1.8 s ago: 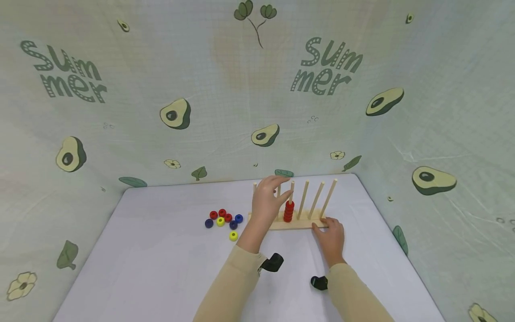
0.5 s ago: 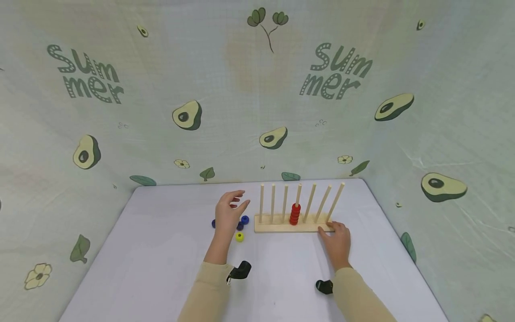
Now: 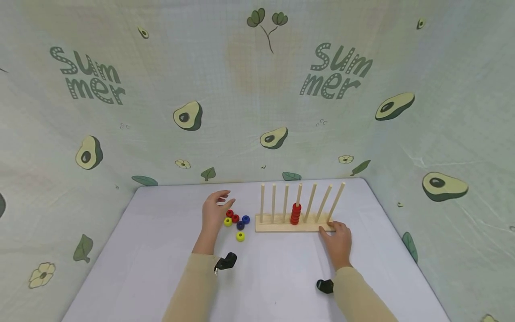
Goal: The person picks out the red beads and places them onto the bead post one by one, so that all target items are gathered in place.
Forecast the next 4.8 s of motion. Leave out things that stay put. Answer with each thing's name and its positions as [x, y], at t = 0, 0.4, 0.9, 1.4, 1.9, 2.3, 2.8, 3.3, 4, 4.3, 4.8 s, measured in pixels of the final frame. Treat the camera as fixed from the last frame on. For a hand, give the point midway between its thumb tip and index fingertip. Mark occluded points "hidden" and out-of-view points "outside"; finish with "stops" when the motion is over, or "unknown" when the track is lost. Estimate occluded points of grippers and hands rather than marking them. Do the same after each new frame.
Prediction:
red bead: [222, 215] [222, 215] [222, 215] [222, 215] [222, 215] [221, 214] [221, 214] [221, 213] [222, 205] [224, 198] [232, 189]
left hand: [231, 197] [227, 204] [226, 212] [225, 218] [222, 219] [221, 219] [222, 219] [222, 218] [224, 210] [225, 203] [234, 191]

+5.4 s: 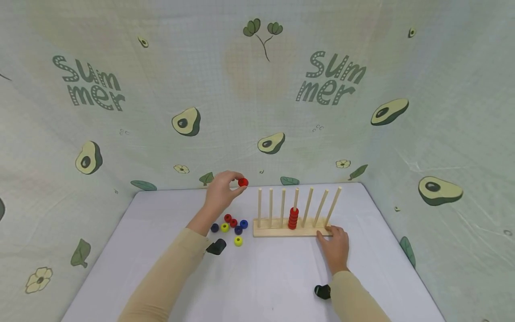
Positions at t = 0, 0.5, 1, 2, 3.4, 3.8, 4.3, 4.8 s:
red bead: [243, 182] [255, 180] [269, 179] [291, 185] [296, 186] stops
left hand: [245, 185] [258, 182] [273, 182] [295, 187] [302, 189] stops

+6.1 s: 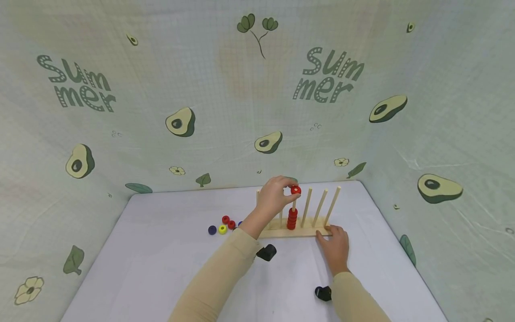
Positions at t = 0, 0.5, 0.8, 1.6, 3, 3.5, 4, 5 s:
red bead: [295, 191] [295, 195] [293, 207] stops
left hand: [302, 192] [300, 199] [299, 197] [278, 187] [236, 207] [231, 216] [232, 222] [231, 228]

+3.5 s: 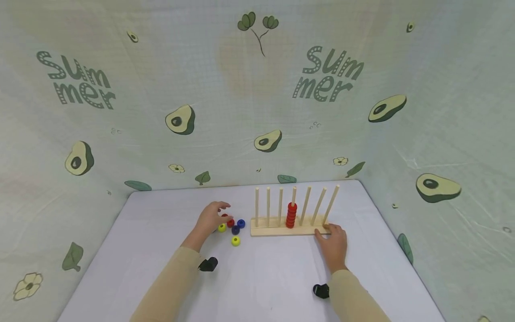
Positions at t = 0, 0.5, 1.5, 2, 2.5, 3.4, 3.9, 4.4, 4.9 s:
red bead: [230, 223] [230, 223] [230, 222] [229, 221] [232, 213] [236, 195] [244, 187] [254, 181] [268, 180]
left hand: [231, 215] [231, 221] [230, 226] [230, 225] [232, 217] [237, 199] [246, 190] [256, 184] [271, 183]

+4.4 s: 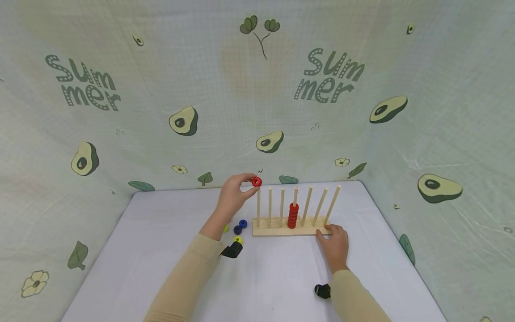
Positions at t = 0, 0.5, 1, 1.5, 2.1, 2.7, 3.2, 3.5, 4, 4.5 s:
red bead: [256, 182] [270, 180] [282, 181] [289, 182] [294, 184] [295, 186] [296, 188] [296, 189] [294, 202] [294, 202]
left hand: [258, 184] [272, 183] [285, 183] [292, 184] [297, 187] [299, 188] [300, 190] [300, 192] [298, 194] [296, 189]

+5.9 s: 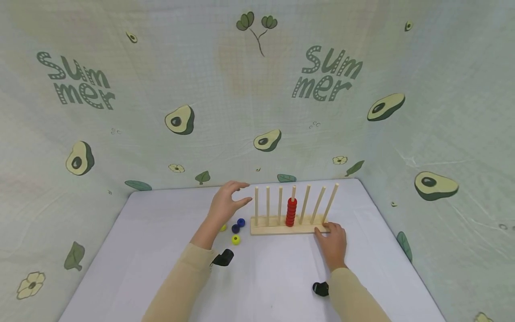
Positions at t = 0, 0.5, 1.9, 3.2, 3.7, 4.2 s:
left hand: [250, 194] [237, 202] [224, 217] [225, 220] [224, 220] [224, 213]

